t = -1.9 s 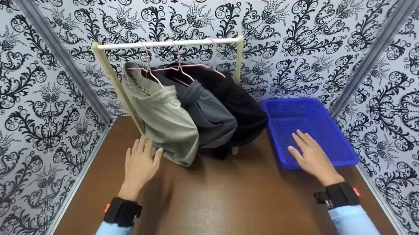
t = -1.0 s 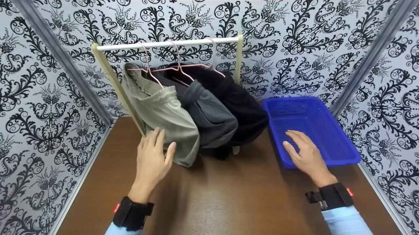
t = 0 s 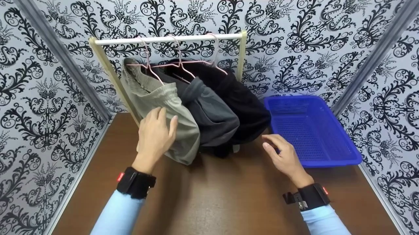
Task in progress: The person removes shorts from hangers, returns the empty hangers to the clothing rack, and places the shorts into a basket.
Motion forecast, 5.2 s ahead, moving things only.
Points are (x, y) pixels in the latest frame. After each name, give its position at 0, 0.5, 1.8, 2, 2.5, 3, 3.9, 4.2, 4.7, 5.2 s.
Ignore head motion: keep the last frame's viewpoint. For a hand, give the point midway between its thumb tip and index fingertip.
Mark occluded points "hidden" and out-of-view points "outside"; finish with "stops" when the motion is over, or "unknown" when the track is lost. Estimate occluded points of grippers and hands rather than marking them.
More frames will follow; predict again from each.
pink wire hanger: (149, 70) (149, 70) (148, 71) (148, 71) (147, 71) (146, 71) (146, 67) (148, 67) (151, 74) (156, 79)
left hand: (171, 114) (171, 109) (169, 97) (169, 98) (170, 98) (170, 99) (170, 98) (172, 100) (175, 105) (181, 111)
right hand: (265, 142) (257, 144) (238, 148) (236, 146) (231, 142) stops

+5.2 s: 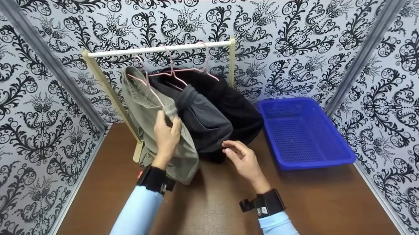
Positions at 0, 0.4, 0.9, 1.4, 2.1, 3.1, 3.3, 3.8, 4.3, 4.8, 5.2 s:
khaki shorts: (158, 127) (161, 130) (163, 135) (169, 139) (177, 145) (199, 157) (202, 159) (206, 161) stops
pink wire hanger: (148, 88) (153, 93) (156, 97) (160, 103) (171, 113) (188, 124) (191, 126) (198, 128) (199, 130) (201, 129) (205, 131)
left hand: (174, 118) (180, 122) (188, 124) (196, 127) (211, 135) (210, 137) (199, 134) (166, 123) (158, 122) (159, 124) (161, 127)
right hand: (226, 149) (226, 148) (224, 146) (220, 148) (223, 148) (242, 150) (245, 151) (253, 151) stops

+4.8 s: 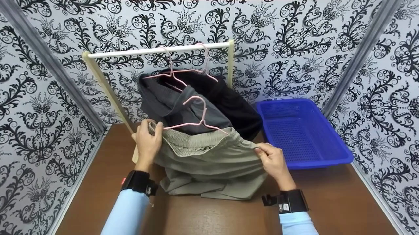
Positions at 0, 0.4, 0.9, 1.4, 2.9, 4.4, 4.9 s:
pink wire hanger: (200, 129) (204, 132) (212, 149) (221, 147) (224, 144) (229, 143) (230, 142)
left hand: (159, 125) (161, 127) (171, 130) (173, 129) (157, 132) (151, 130) (153, 138)
right hand: (255, 151) (255, 150) (242, 156) (238, 154) (245, 153) (250, 153) (250, 152)

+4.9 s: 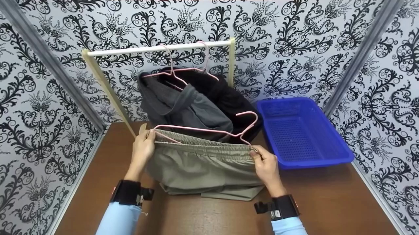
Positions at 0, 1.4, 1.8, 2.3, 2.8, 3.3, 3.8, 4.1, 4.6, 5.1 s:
khaki shorts: (204, 165) (207, 168) (208, 168) (209, 168) stops
pink wire hanger: (230, 142) (229, 138) (229, 138) (228, 138) (227, 138) (225, 139) (222, 142) (220, 144) (222, 140) (219, 141)
left hand: (153, 137) (162, 140) (168, 140) (169, 140) (166, 136) (182, 131) (206, 135) (214, 136) (220, 133) (225, 136)
right hand: (251, 152) (250, 149) (251, 149) (248, 148) (248, 148) (246, 149) (242, 150) (241, 150) (243, 147) (241, 146)

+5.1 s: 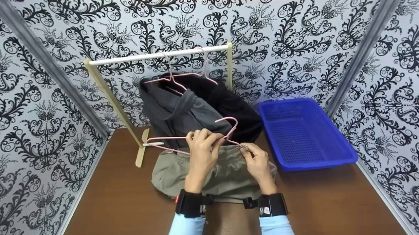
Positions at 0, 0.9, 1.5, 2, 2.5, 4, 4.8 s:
pink wire hanger: (219, 144) (216, 143) (211, 142) (207, 141) (202, 140) (197, 138) (204, 142)
left hand: (225, 139) (220, 139) (215, 136) (211, 136) (205, 134) (200, 132) (207, 135)
right hand: (242, 149) (245, 149) (250, 150) (252, 151) (255, 151) (262, 158) (268, 151)

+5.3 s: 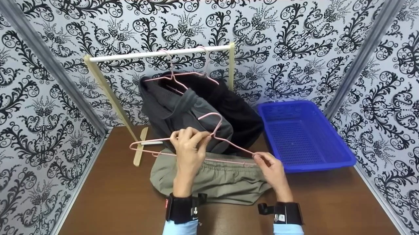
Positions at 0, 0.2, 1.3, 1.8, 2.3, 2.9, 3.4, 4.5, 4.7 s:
pink wire hanger: (209, 144) (209, 145) (224, 136) (237, 125) (253, 118) (276, 111) (292, 106) (315, 96) (313, 94)
left hand: (212, 138) (214, 138) (214, 133) (212, 135) (210, 138) (209, 144) (208, 148) (201, 157) (200, 158)
right hand: (256, 158) (255, 160) (267, 163) (273, 159) (283, 157) (295, 157) (304, 158) (343, 147) (346, 144)

